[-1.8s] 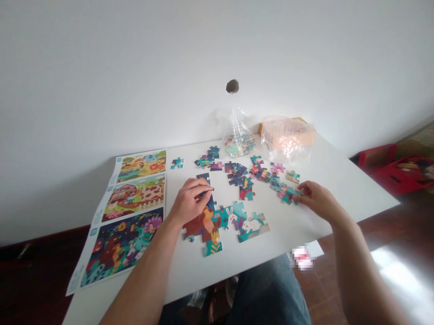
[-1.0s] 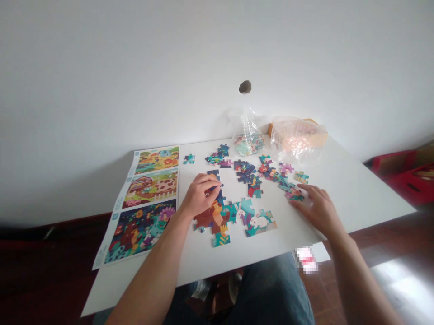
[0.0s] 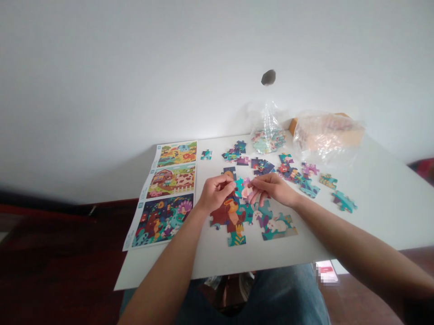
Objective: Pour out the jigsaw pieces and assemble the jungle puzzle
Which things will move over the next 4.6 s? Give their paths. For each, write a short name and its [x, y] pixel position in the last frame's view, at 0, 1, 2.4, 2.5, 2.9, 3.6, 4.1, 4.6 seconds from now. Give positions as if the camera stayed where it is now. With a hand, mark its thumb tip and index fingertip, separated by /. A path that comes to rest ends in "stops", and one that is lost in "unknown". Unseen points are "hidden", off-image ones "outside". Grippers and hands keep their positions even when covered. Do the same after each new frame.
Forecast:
teal and pink jigsaw piece: [245, 190] [254, 219] [248, 219] [249, 219] [252, 220] [256, 229] [252, 216] [248, 189]
left hand: [236, 183]/[234, 189] [241, 197]/[239, 205] [247, 210]/[250, 209] [246, 212]/[250, 210] [246, 214]/[249, 213] [245, 214]/[249, 212] [247, 207]/[250, 204] [237, 185]/[240, 183]
right hand: [251, 181]/[250, 191] [256, 213]/[261, 216] [260, 220]/[266, 222] [262, 220]/[266, 223] [265, 221]/[270, 223] [269, 230]/[274, 231] [263, 216]/[268, 219] [268, 176]/[274, 180]

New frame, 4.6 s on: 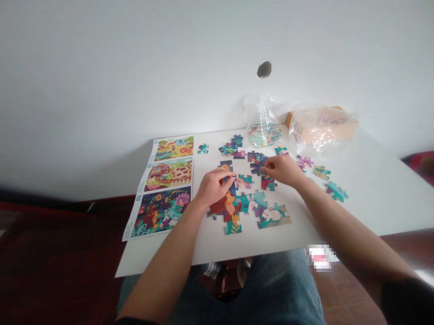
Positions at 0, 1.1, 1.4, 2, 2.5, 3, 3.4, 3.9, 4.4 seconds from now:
red and purple jigsaw piece: hidden [272, 151] [244, 166] [204, 164] [206, 164] [207, 164] [209, 162] [202, 159] [202, 159]
left hand: [232, 178]/[236, 176] [233, 179]/[237, 178] [236, 178]/[236, 177] [200, 164]/[201, 170] [202, 164]/[199, 165] [209, 168]/[209, 163] [215, 168]/[215, 162] [229, 185]/[238, 179] [228, 182]/[236, 178]
right hand: [263, 169]/[269, 173] [274, 149]/[276, 155] [250, 164]/[252, 169] [273, 156]/[271, 157] [253, 174]/[251, 166] [268, 168]/[258, 160] [262, 164]/[263, 156] [270, 158]/[268, 154] [267, 169]/[264, 164]

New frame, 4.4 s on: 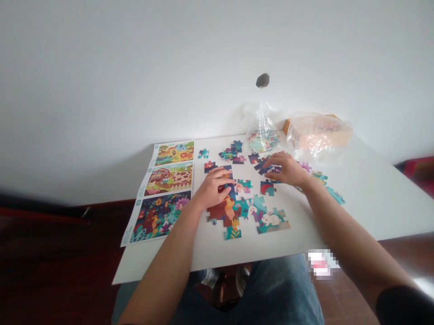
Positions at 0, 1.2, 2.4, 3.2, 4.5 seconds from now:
teal and pink jigsaw piece: [243, 186] [249, 178] stops
navy and teal leafy jigsaw piece: [227, 154] [227, 154] [224, 156] [214, 159] [211, 164]
left hand: [228, 186]/[236, 182] [222, 177]/[223, 170] [227, 181]/[226, 169] [209, 164]/[209, 163] [208, 167]/[206, 160]
right hand: [266, 174]/[263, 168] [255, 173]/[249, 170] [226, 160]/[233, 155] [222, 152]/[227, 157] [258, 158]/[256, 156]

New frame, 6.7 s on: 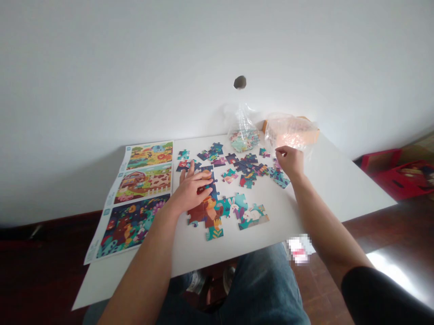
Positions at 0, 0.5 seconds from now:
right hand: [278, 153]/[274, 151] [283, 163]/[283, 164]

